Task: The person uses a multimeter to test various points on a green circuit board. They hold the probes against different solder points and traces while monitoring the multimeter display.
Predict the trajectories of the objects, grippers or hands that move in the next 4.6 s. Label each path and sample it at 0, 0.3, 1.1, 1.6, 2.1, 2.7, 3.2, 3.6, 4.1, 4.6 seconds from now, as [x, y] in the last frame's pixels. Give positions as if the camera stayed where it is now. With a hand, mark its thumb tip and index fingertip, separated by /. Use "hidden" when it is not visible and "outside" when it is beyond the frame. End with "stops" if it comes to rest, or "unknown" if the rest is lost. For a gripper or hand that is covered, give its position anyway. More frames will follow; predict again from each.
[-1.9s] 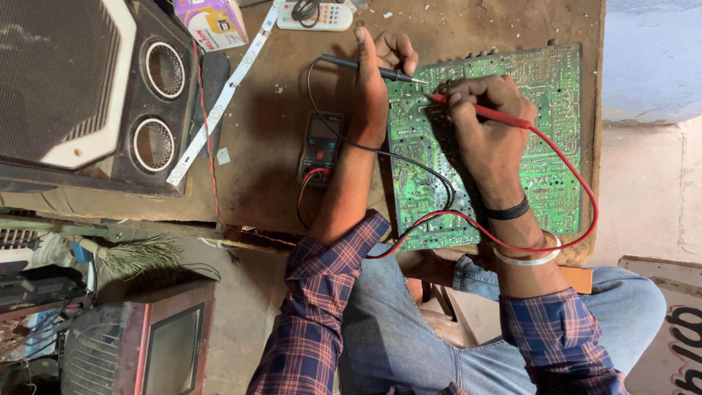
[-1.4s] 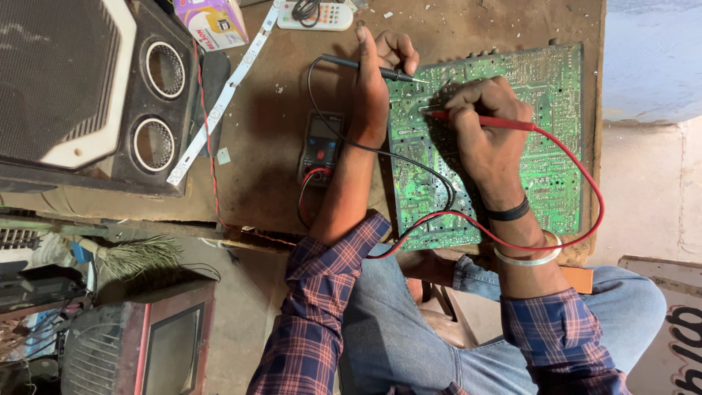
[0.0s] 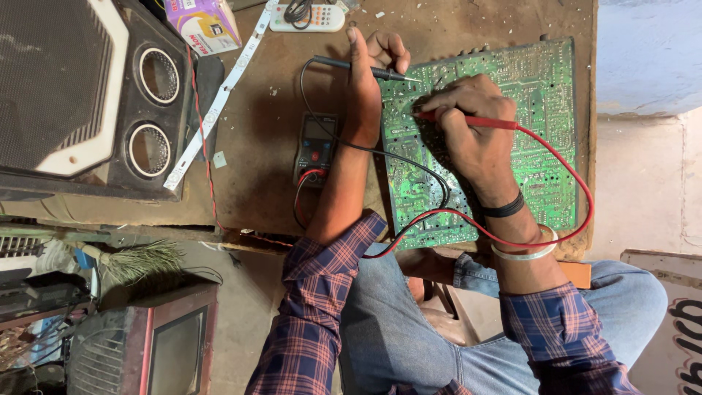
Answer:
right hand: [448, 111]/[429, 105] [448, 110]/[432, 107] [443, 115]/[427, 110] [441, 115]/[422, 109] [435, 115]/[421, 104] [435, 120]/[421, 109] [432, 118]/[417, 114] [434, 116]/[420, 113] [436, 114]/[420, 115] [439, 110]/[422, 111]

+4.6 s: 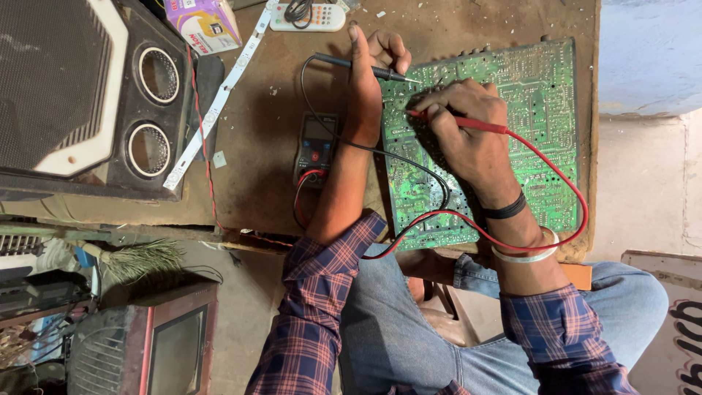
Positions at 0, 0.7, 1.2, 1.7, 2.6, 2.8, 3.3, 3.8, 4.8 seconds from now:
right hand: [440, 109]/[422, 111] [442, 111]/[429, 116] [442, 108]/[429, 109] [444, 105]/[429, 106] [439, 107]/[431, 109] [435, 104]/[432, 101] [422, 112]/[426, 95] [420, 116]/[420, 104] [423, 112]/[418, 102]

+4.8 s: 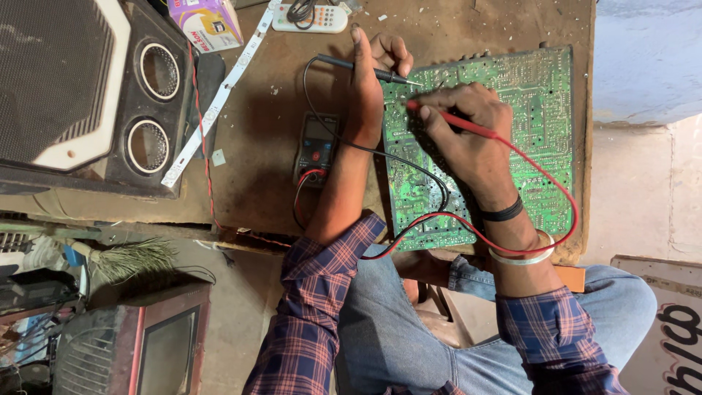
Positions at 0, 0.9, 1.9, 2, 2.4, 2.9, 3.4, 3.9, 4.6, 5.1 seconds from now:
red multimeter probe: [451, 118] [453, 120] [453, 116] [448, 118] [449, 118] [456, 117] [454, 107] [440, 110] [443, 111] [478, 116]
right hand: [423, 113]/[419, 104] [424, 113]/[423, 103] [426, 108]/[427, 101] [422, 115]/[421, 106] [422, 114]/[419, 104] [427, 109]/[427, 100] [427, 102]/[438, 90] [422, 115]/[420, 95] [426, 112]/[420, 95] [465, 106]/[445, 96]

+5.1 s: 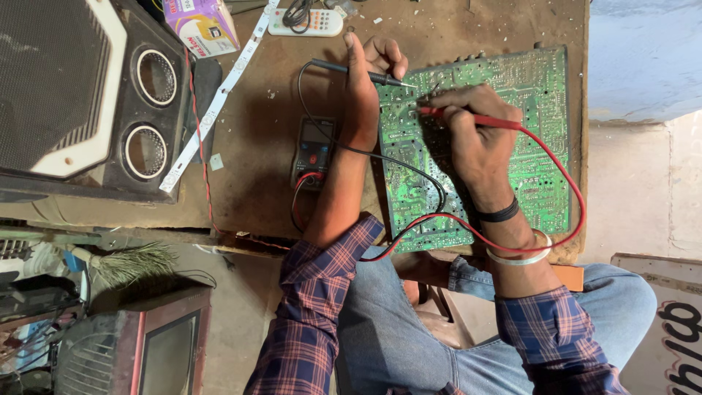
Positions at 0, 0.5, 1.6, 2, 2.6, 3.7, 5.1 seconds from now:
red multimeter probe: [472, 118] [451, 115] [447, 117] [447, 115] [448, 116] [445, 118] [476, 121]
right hand: [459, 109]/[439, 100] [430, 105]/[425, 96] [429, 107]/[420, 99] [429, 106]/[422, 97] [428, 106]/[421, 98] [425, 110]/[418, 102] [468, 111]/[447, 107]

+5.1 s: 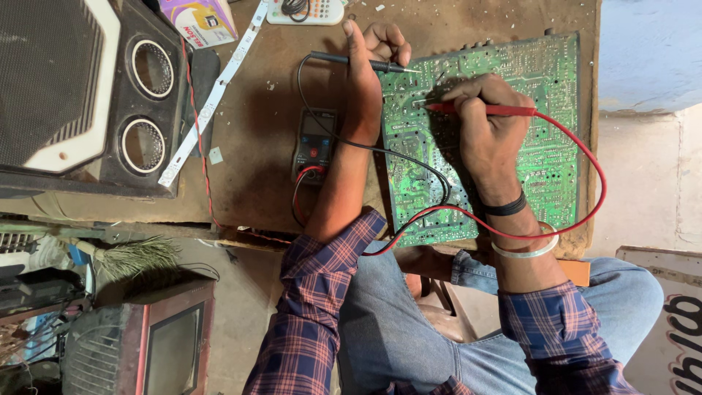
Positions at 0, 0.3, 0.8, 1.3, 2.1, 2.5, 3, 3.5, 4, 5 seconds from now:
red multimeter probe: [483, 110] [481, 110] [481, 110] [482, 110] [482, 108] [481, 110] [479, 112] [476, 111] [476, 111] [468, 102]
right hand: [474, 99]/[453, 96] [472, 98]/[451, 95] [472, 97]/[450, 95] [471, 98]/[448, 99] [474, 95]/[451, 94] [470, 96]/[449, 95] [468, 99]/[445, 99] [465, 99]/[446, 98] [464, 97]/[447, 97] [456, 85]/[447, 82]

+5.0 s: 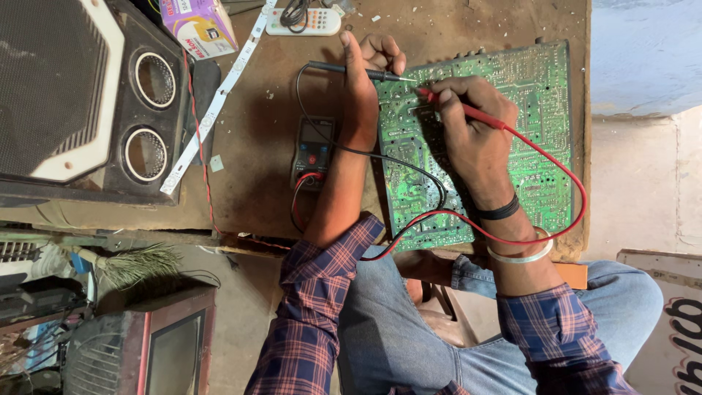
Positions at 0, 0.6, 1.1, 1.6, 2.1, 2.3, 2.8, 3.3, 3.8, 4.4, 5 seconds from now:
red multimeter probe: [462, 109] [460, 109] [460, 109] [460, 110] [458, 113] [458, 112] [457, 110] [454, 112] [444, 118] [443, 119] [446, 115]
right hand: [450, 93]/[440, 90] [446, 93]/[435, 91] [449, 94]/[437, 90] [448, 95]/[437, 90] [444, 97]/[436, 92] [444, 98]/[436, 93] [444, 96]/[436, 91] [439, 100]/[430, 95] [426, 105]/[420, 99] stops

